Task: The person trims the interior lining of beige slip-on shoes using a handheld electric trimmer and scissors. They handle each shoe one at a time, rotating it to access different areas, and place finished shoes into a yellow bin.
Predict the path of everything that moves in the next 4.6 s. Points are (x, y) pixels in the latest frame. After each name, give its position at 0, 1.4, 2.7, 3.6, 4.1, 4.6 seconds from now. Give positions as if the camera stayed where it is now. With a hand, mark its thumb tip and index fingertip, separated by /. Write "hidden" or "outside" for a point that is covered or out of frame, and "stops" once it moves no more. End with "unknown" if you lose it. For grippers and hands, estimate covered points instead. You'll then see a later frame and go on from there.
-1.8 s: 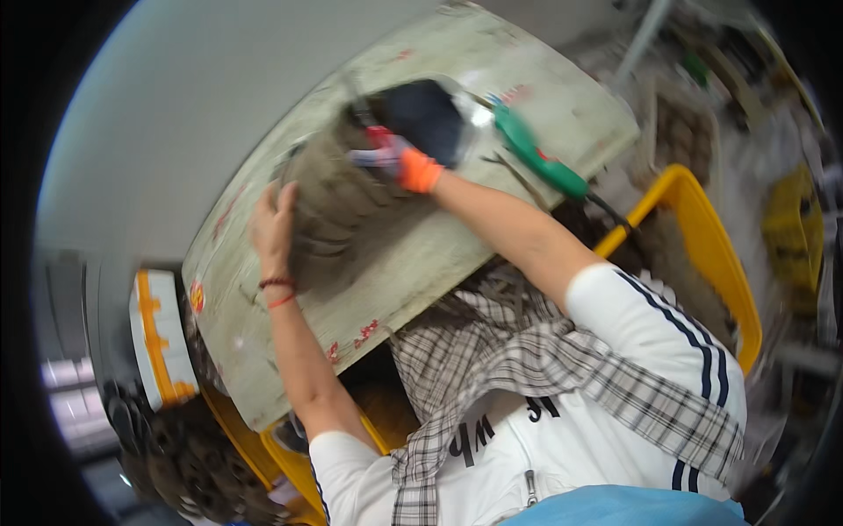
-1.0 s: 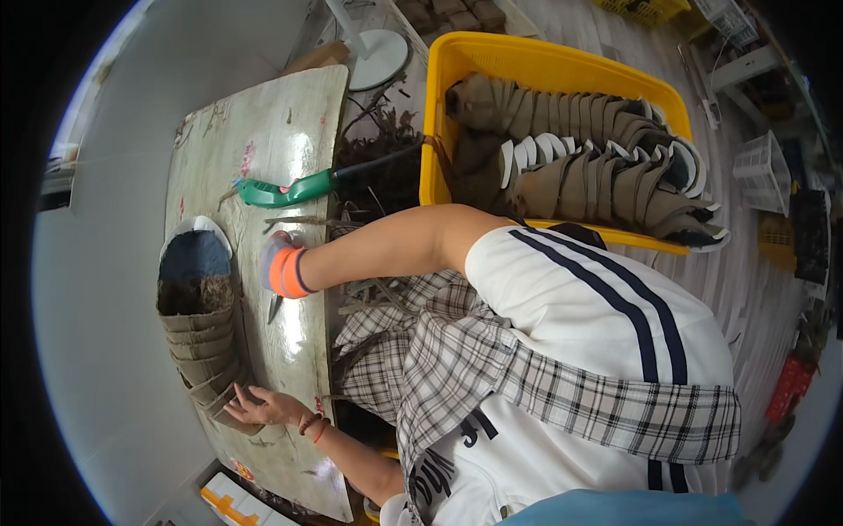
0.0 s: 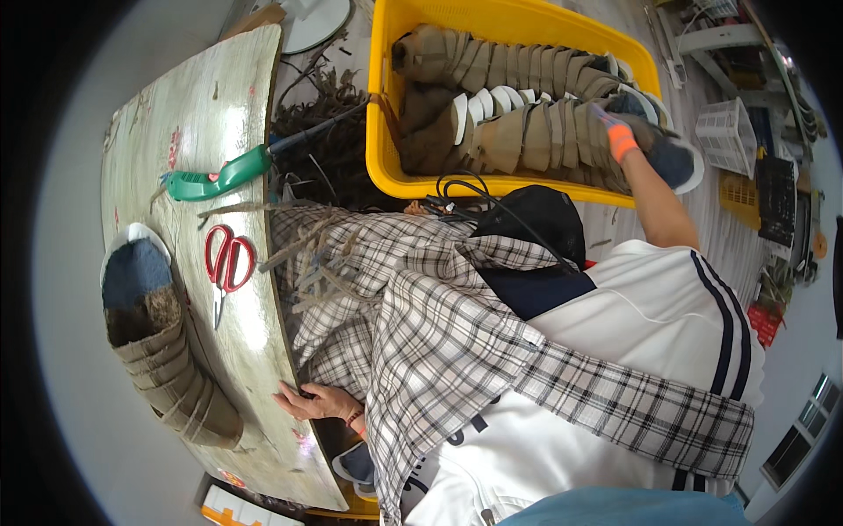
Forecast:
stack of beige shoe uppers: (609, 145) (445, 35) (218, 358) (227, 356) (212, 374) (177, 414)
stack of white-toed beige shoe uppers: hidden hidden (533, 125) (517, 106) (151, 352) (118, 335)
left hand: (299, 388)/(279, 382) (377, 198)/(346, 163) (272, 449)/(261, 430) (281, 441)/(268, 426) (265, 443)/(251, 432) (216, 445)/(207, 437)
right hand: (602, 113)/(607, 114) (527, 20)/(499, 19) (564, 85)/(571, 93) (529, 90)/(512, 86) (193, 213)/(196, 209) (96, 276)/(102, 227)

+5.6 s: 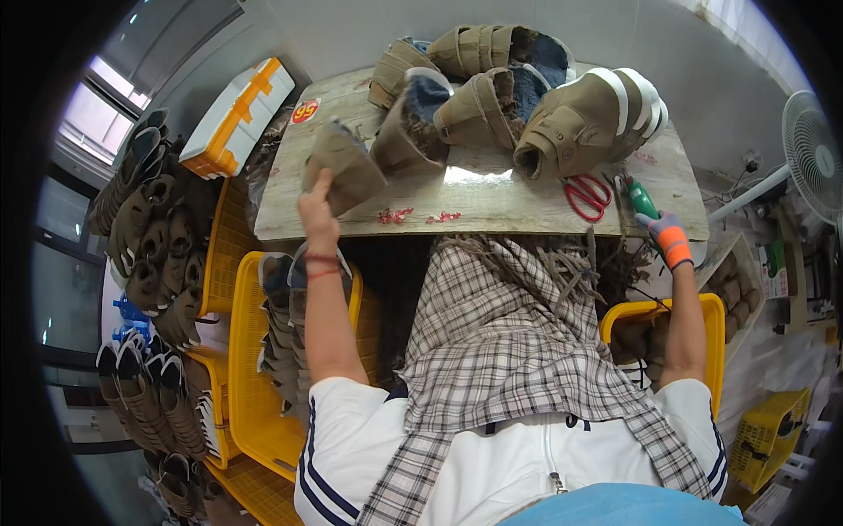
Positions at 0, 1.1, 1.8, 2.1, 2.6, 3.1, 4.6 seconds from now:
green electric trimmer: (643, 204) (584, 244) (573, 248) (563, 231) (550, 206) (557, 181) (547, 245)
beige fur-lined shoe upper: (342, 167) (441, 199) (469, 189) (460, 161) (447, 141) (459, 151) (313, 182)
beige fur-lined shoe upper: (411, 125) (411, 125) (411, 125) (411, 125) (411, 125) (411, 125) (401, 203)
left hand: (325, 172)/(328, 166) (377, 193)/(394, 179) (402, 180)/(426, 163) (404, 193)/(414, 159) (464, 208)/(461, 188) (478, 231)/(471, 203) (327, 206)/(337, 192)
right hand: (640, 218)/(654, 221) (594, 275)/(613, 240) (577, 279)/(601, 243) (568, 268)/(584, 234) (548, 250)/(564, 214) (556, 225)/(565, 209) (555, 271)/(576, 239)

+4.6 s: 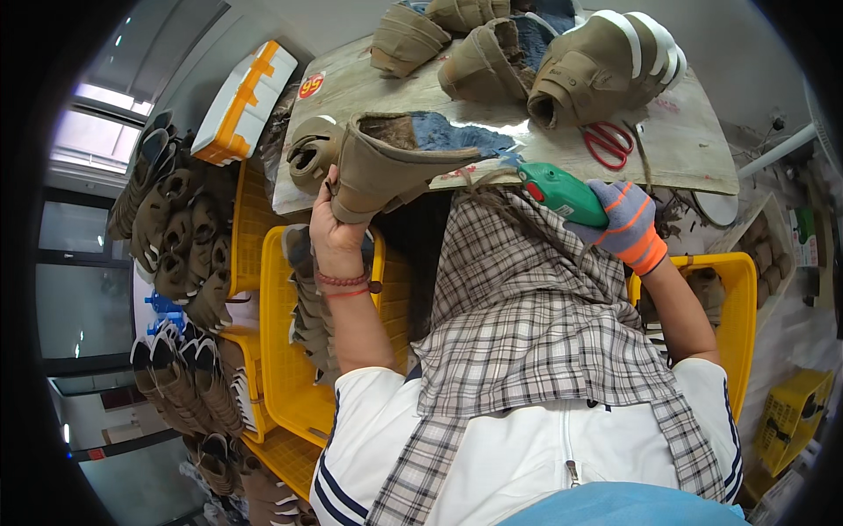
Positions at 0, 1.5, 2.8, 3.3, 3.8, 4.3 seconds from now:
green electric trimmer: (561, 193) (521, 171) (530, 98) (615, 160) (603, 162) (566, 159)
beige fur-lined shoe upper: (402, 160) (398, 128) (425, 115) (355, 98) stops
beige fur-lined shoe upper: hidden hidden hidden hidden (439, 53) (402, 117)
left hand: (329, 174)/(337, 158) (358, 179)/(359, 145) (463, 199)/(458, 178) (431, 85)/(414, 86) (439, 67)/(431, 65) (321, 124)/(337, 108)
right hand: (574, 222)/(593, 186) (534, 212)/(547, 171) (534, 126)/(543, 131) (613, 185)/(621, 186) (602, 190)/(616, 180) (573, 193)/(596, 158)

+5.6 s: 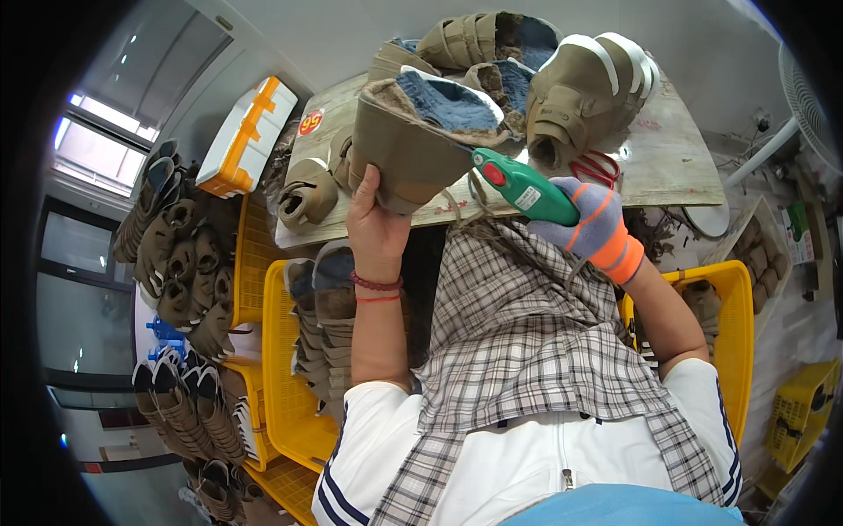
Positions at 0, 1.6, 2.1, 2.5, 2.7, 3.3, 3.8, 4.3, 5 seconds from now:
green electric trimmer: (526, 188) (569, 147) (607, 190) (570, 172) (552, 168) (542, 189) (526, 182) (520, 156) (545, 135)
beige fur-lined shoe upper: (419, 142) (367, 107) (375, 79) stops
beige fur-lined shoe upper: (498, 84) (498, 84) (496, 95) (401, 88) (399, 115) (422, 140) (416, 122) (418, 103) (457, 113)
left hand: (365, 171)/(376, 145) (407, 150)/(385, 144) (464, 102)/(465, 104) (349, 102)/(360, 93) (338, 128)/(353, 116) (361, 142)/(381, 129) (361, 161)/(366, 132) (431, 185)/(426, 163) (482, 214)/(490, 193)
right hand: (532, 229)/(543, 192) (566, 174)/(577, 173) (604, 212)/(617, 210) (572, 204)/(592, 177) (560, 200)/(581, 169) (553, 222)/(571, 182) (533, 225)/(545, 186) (526, 203)/(539, 166) (546, 173)/(556, 172)

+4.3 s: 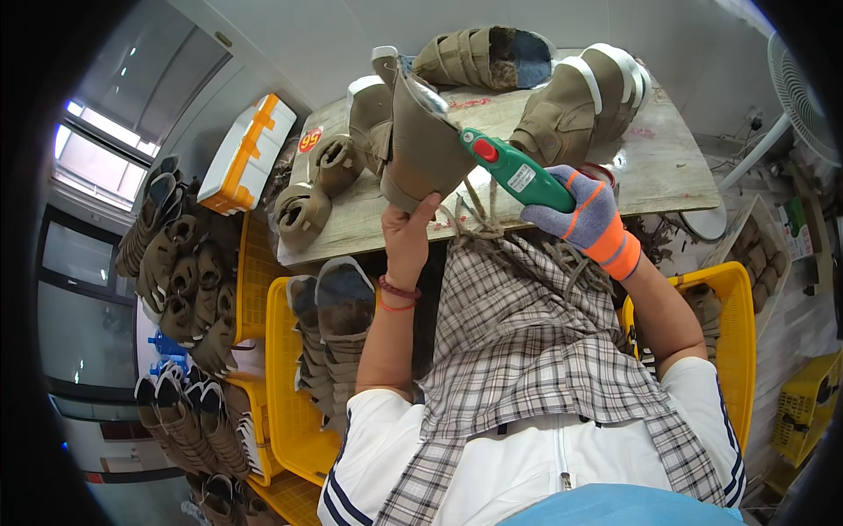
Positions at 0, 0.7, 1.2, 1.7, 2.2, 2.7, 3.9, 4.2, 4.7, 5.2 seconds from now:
green electric trimmer: (518, 172) (541, 151) (634, 155) (652, 177) (640, 169) (581, 186) (556, 185) (546, 165) (553, 141) (592, 123)
beige fur-lined shoe upper: (421, 138) (454, 142) (444, 199) (395, 130) stops
beige fur-lined shoe upper: hidden hidden hidden (555, 122) (487, 104) (434, 140) (465, 126) (462, 118) (468, 105) (487, 104)
left hand: (433, 202)/(427, 181) (482, 229)/(489, 208) (432, 256)/(428, 238) (512, 165)/(495, 153) (449, 110)/(453, 104) (364, 148)/(379, 135) (403, 159)/(405, 131) (436, 170)/(432, 142) (487, 192)/(482, 168) (486, 181)/(478, 164)
right hand: (524, 218)/(536, 182) (543, 189)/(552, 187) (628, 179)/(646, 176) (645, 197)/(664, 198) (631, 197)/(652, 183) (589, 216)/(606, 181) (565, 224)/(577, 181) (549, 209)/(563, 172) (552, 178)/(561, 165) (589, 151)/(593, 155)

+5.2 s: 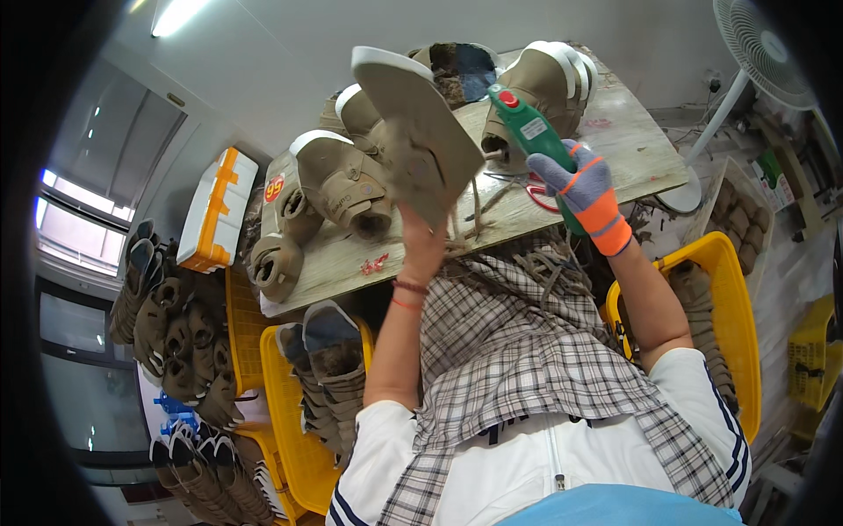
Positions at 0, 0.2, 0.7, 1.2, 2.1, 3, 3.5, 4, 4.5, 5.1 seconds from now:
green electric trimmer: (532, 130) (587, 142) (627, 171) (583, 176) (540, 218) (505, 182) (517, 156) (537, 192) (535, 164) (545, 184)
beige fur-lined shoe upper: (421, 135) (394, 94) (474, 94) stops
beige fur-lined shoe upper: hidden hidden (528, 104) (429, 113) (433, 170) (412, 153) (422, 136) (425, 140) (451, 138) (435, 149)
left hand: (441, 208)/(430, 193) (405, 142)/(385, 132) (519, 150)/(505, 148) (367, 125)/(380, 112) (364, 179)/(378, 166) (405, 209)/(396, 183) (452, 222)/(450, 220) (451, 207)/(447, 200) (475, 224)/(474, 218) (450, 218)/(443, 197)
right hand: (533, 161)/(541, 162) (582, 168)/(588, 171) (621, 192)/(625, 196) (584, 206)/(605, 178) (553, 246)/(566, 203) (512, 225)/(523, 196) (519, 189)/(531, 188) (544, 224)/(554, 201) (537, 198)/(546, 197) (555, 215)/(560, 197)

